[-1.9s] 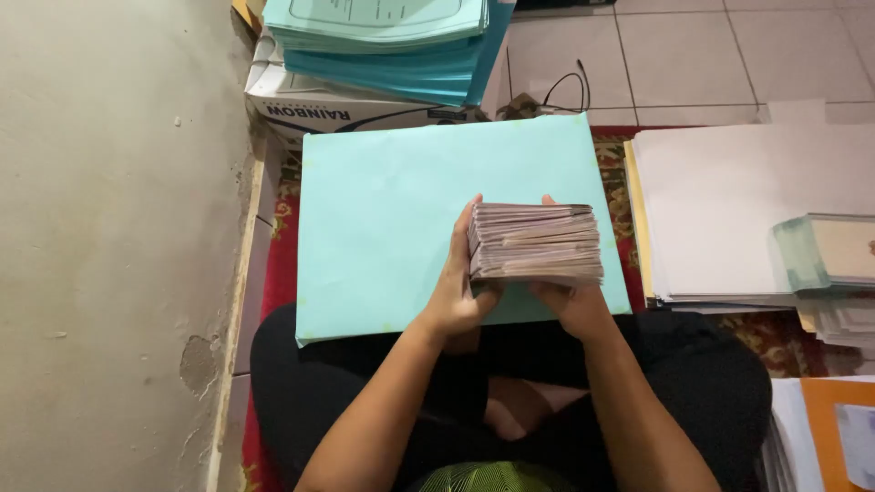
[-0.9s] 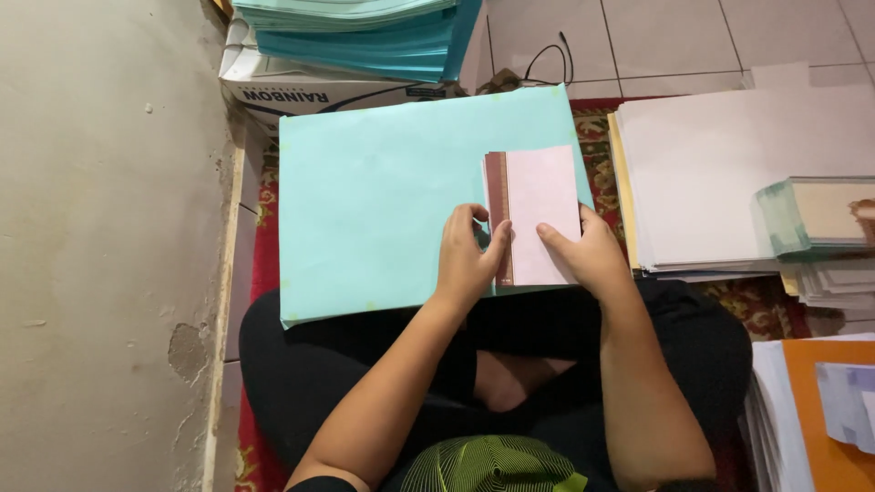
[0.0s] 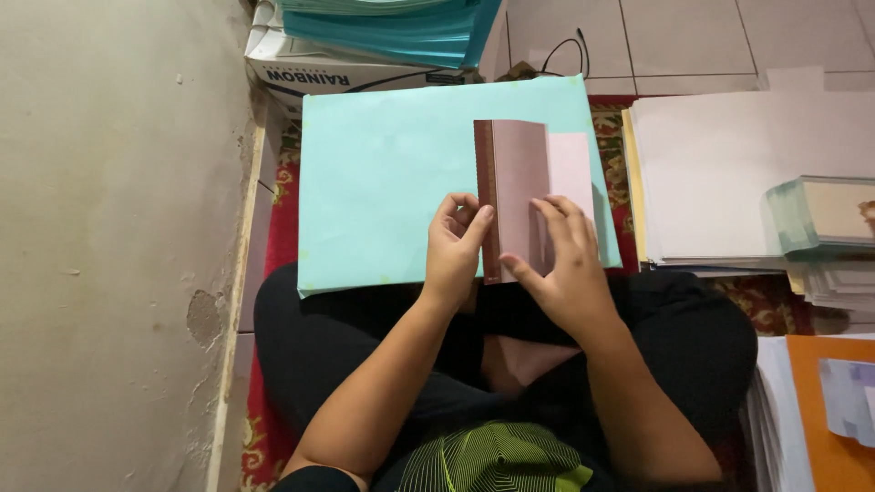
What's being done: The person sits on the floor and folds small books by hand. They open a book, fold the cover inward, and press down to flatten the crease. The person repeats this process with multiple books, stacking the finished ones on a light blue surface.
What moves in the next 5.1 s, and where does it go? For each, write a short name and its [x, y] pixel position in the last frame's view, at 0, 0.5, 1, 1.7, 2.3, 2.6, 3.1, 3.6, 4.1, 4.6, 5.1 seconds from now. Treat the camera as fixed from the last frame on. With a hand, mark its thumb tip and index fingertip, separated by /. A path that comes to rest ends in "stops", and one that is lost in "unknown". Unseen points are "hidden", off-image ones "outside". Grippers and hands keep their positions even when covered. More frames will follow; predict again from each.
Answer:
pink and gold folded card: [513, 201] [473, 211] [403, 185] [422, 192] [416, 198] [417, 202] stops
left hand: [486, 208]/[480, 210] [459, 218]/[458, 198] [371, 200]/[366, 184] [371, 216]/[375, 218] [418, 223]/[417, 200] [426, 230]/[427, 198] [426, 234]/[426, 198] [419, 234]/[419, 198] [414, 233]/[411, 196] [414, 232]/[411, 194] [421, 191]/[417, 158]
right hand: [499, 259]/[534, 201] [486, 252]/[497, 212] [456, 270]/[468, 225] [460, 266]/[469, 231] [425, 288]/[418, 262] [433, 275]/[430, 241] [440, 259]/[431, 223] [432, 249]/[421, 208] [425, 229]/[420, 186] [416, 190]/[421, 154] [441, 260]/[429, 215]

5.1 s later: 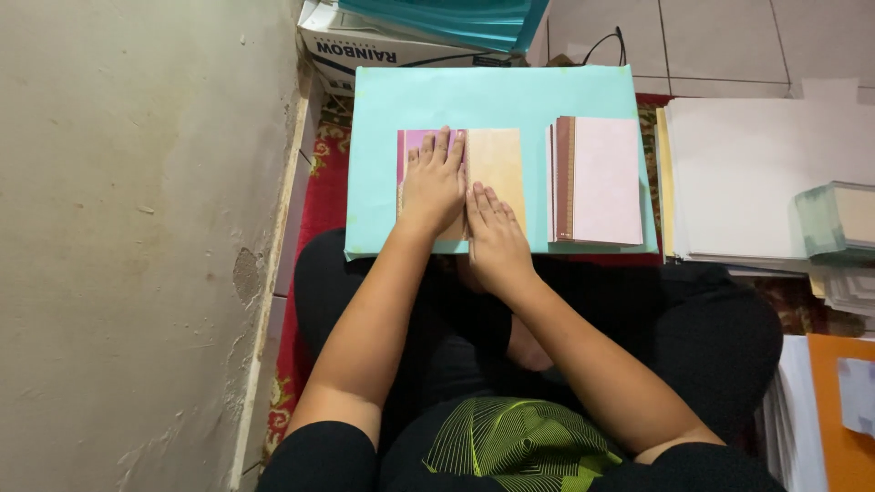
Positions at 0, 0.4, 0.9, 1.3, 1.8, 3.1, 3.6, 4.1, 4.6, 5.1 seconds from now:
left hand: [462, 169]/[460, 136] [457, 174]/[462, 137] [459, 176]/[466, 139] [461, 168]/[466, 136] [463, 163]/[463, 133] [364, 172]/[350, 165] [371, 170]/[362, 187] [368, 170]/[362, 188] [356, 173]/[352, 185] [353, 175]/[360, 191]
right hand: [476, 237]/[469, 192] [459, 173]/[466, 140] [467, 212]/[466, 172] [471, 196]/[474, 161] [468, 176]/[486, 142] [696, 185]/[675, 186] [637, 180]/[623, 174] [637, 182]/[621, 190] stops

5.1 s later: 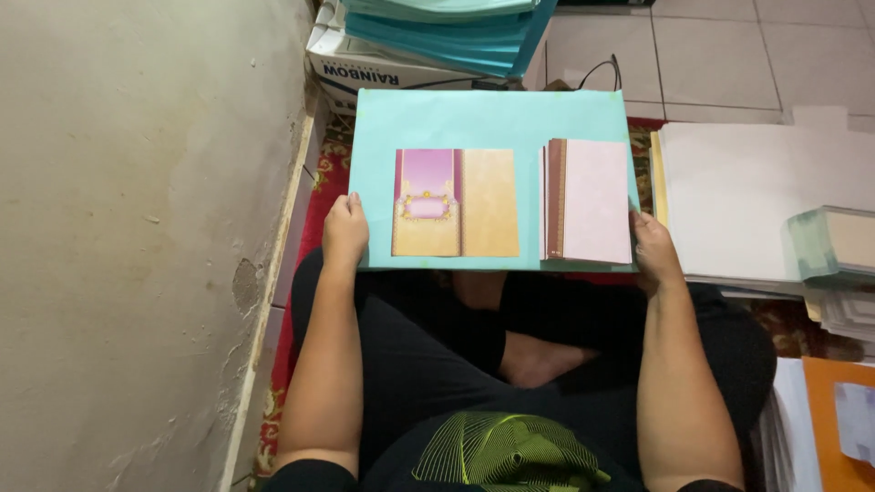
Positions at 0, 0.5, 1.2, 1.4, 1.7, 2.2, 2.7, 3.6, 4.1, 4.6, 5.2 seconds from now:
stack of folded pink cards: [585, 200] [585, 200] [593, 195] [597, 185] [598, 186] [616, 244] [612, 249] [605, 253] [594, 249] [587, 247] [584, 245]
pink and gold folded card: [455, 202] [455, 202] [456, 193] [447, 183] [427, 183] [468, 222] [459, 231] [457, 238] stops
pink and gold folded card: [589, 200] [589, 200] [597, 195] [604, 185] [606, 186] [628, 246] [630, 252] [620, 255] [604, 249] [594, 248] [592, 245]
light blue paper-covered board: [494, 179] [492, 176] [492, 171] [484, 159] [471, 155] [508, 199] [500, 208] [494, 214] stops
left hand: [352, 193]/[358, 209] [352, 193]/[356, 209] [347, 182]/[351, 201] [330, 167]/[332, 190] [291, 168]/[301, 193] [359, 204]/[363, 224] [348, 217]/[353, 236] [351, 228]/[353, 244] [350, 238]/[350, 250] [457, 256]/[452, 226] [454, 250]/[448, 221]
right hand: [624, 205]/[611, 216] [627, 203]/[614, 209] [636, 201]/[620, 211] [642, 188]/[623, 197] [657, 195]/[630, 202] [667, 247]/[646, 245] [650, 245]/[635, 246] [631, 254]/[629, 258] [656, 227]/[653, 237] [570, 248]/[624, 209] [582, 321]/[605, 256]

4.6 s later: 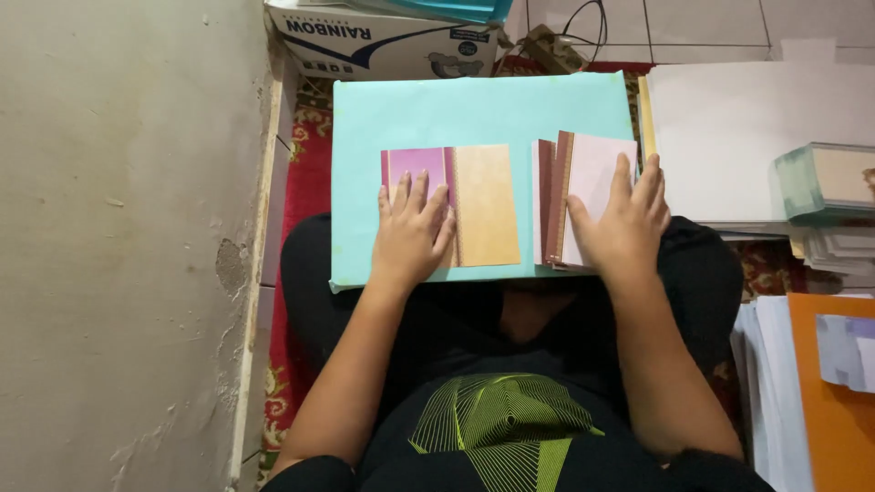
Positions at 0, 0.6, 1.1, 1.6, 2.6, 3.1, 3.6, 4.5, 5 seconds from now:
stack of folded pink cards: [585, 201] [582, 199] [580, 178] stops
pink and gold folded card: [593, 201] [590, 199] [588, 174] stops
left hand: [452, 220]/[445, 189] [449, 214]/[441, 183] [449, 217]/[439, 184] [442, 215]/[434, 181] [440, 194]/[442, 153] [440, 191]/[441, 154] [447, 197]/[448, 158] [459, 225]/[453, 186] [456, 210]/[452, 172]
right hand: [569, 202]/[624, 158] [582, 276]/[603, 209] [560, 256]/[582, 195] [451, 204]/[441, 160] [449, 204]/[447, 165] [455, 206]/[447, 164] [464, 234]/[459, 195] [462, 230]/[461, 191] [464, 211]/[467, 172]

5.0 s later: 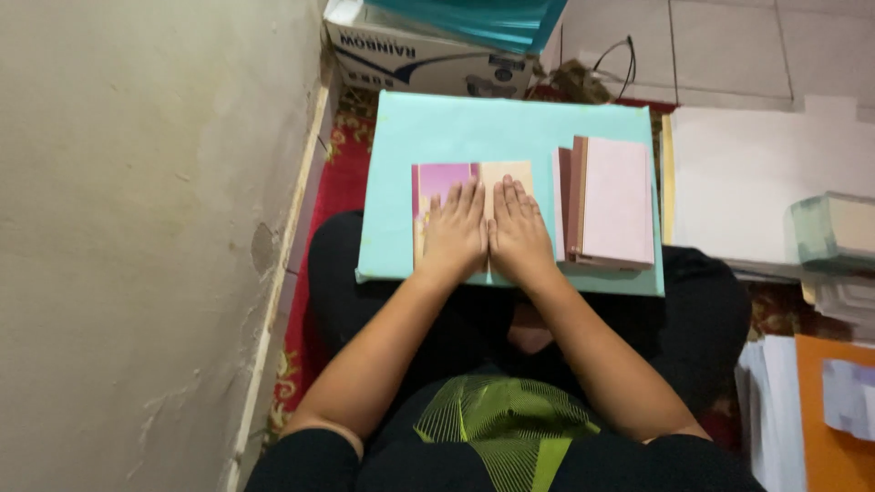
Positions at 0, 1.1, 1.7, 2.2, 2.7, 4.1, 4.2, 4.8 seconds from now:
pink and gold folded card: [476, 219] [476, 219] [476, 219] [476, 219] [476, 219] [476, 269] [481, 271] [451, 287]
pink and gold folded card: [611, 200] [611, 200] [612, 200] [624, 191] [610, 151] [588, 167] [586, 167] [492, 215]
left hand: [483, 222]/[483, 185] [475, 217]/[476, 185] [475, 215]/[477, 187] [475, 217]/[478, 192] [495, 204]/[479, 170] [391, 252]/[399, 215] [335, 242]/[338, 198] [426, 279]/[431, 278]
right hand: [491, 223]/[497, 187] [601, 241]/[649, 212] [577, 240]/[628, 210] [616, 226]/[619, 234] [697, 216]/[679, 226] [669, 209]/[663, 212] [666, 210]/[661, 211] [562, 231]/[571, 197]

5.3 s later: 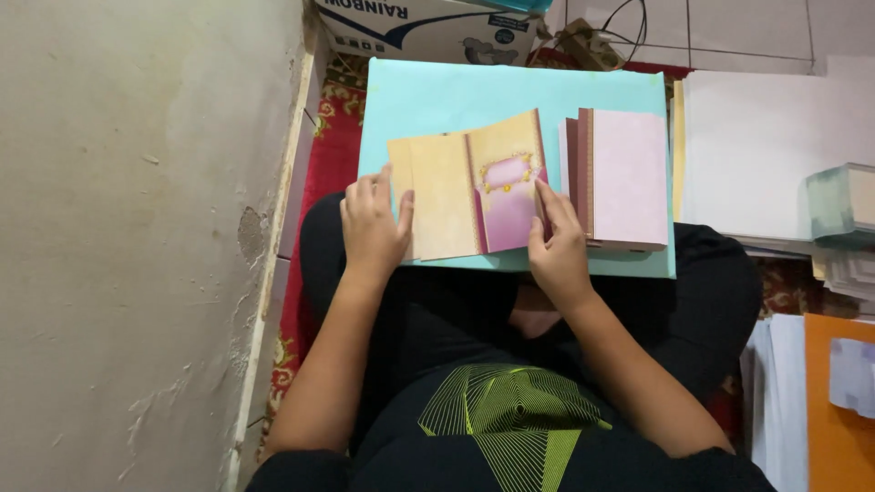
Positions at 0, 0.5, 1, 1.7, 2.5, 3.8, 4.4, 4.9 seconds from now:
pink and gold folded card: [474, 190] [459, 188] stops
left hand: [410, 194]/[388, 169] [444, 224]/[412, 181] [444, 232]/[423, 184] [435, 215]/[423, 183] [450, 180]/[440, 143] [454, 183]/[446, 147] [467, 217]/[458, 179] [470, 216]/[455, 177]
right hand: [535, 222]/[534, 178] [519, 224]/[517, 179] [519, 228]/[514, 183] [460, 235]/[453, 193] [468, 183]/[453, 149] [473, 166]/[484, 133] [481, 200]/[497, 160] [481, 201]/[497, 162]

